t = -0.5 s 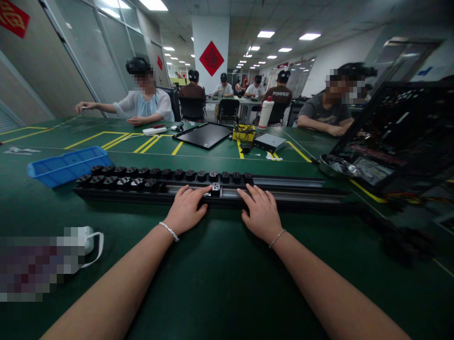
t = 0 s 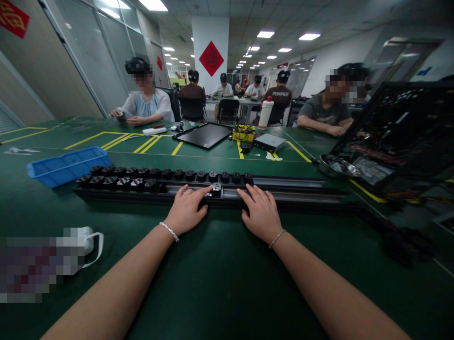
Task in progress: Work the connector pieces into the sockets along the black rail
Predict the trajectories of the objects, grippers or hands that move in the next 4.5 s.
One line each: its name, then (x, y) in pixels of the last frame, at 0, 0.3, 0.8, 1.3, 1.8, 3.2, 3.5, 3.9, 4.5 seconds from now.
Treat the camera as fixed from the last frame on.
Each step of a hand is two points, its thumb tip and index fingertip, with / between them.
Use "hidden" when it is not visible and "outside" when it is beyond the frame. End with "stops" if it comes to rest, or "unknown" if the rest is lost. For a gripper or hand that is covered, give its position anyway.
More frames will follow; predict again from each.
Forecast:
left hand: (205, 205)/(212, 187) (205, 205)/(212, 187) (206, 206)/(211, 193) (206, 207)/(212, 195) stops

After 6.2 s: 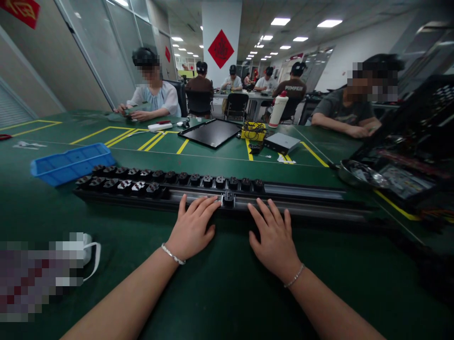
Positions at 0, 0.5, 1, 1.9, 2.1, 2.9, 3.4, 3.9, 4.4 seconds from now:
left hand: (211, 224)/(222, 204) (212, 222)/(222, 205) (214, 221)/(222, 205) (214, 218)/(223, 205) (218, 219)/(225, 207) stops
right hand: (255, 230)/(249, 206) (256, 231)/(250, 208) (245, 224)/(237, 207) (246, 224)/(237, 207) stops

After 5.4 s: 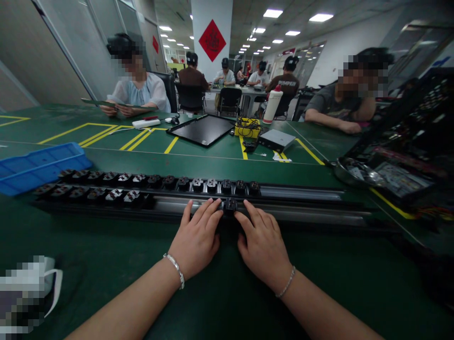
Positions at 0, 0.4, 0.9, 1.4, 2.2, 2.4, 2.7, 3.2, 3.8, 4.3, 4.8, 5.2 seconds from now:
left hand: (215, 231)/(225, 214) (217, 229)/(226, 215) (220, 227)/(225, 218) (221, 227)/(226, 216) (222, 227)/(228, 218) (222, 228)/(229, 217) (222, 229)/(231, 215) (223, 229)/(232, 214) (225, 227)/(232, 214) stops
right hand: (243, 232)/(235, 215) (247, 230)/(236, 214) (248, 230)/(235, 214) (248, 230)/(237, 214) (252, 229)/(239, 213) (254, 229)/(240, 214) (254, 228)/(242, 214) (255, 227)/(244, 215) (260, 230)/(244, 213) stops

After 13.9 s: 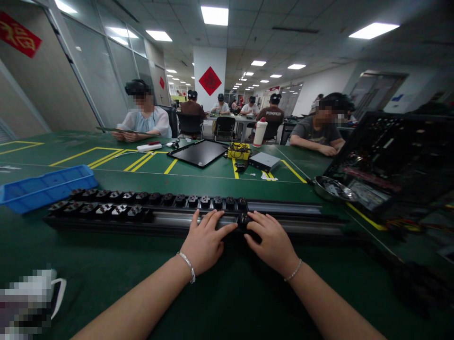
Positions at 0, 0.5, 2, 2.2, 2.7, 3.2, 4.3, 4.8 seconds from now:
right hand: (249, 235)/(247, 231) (250, 234)/(247, 231) (253, 236)/(249, 231) (253, 236)/(249, 231) (261, 243)/(249, 227) (261, 240)/(250, 229) stops

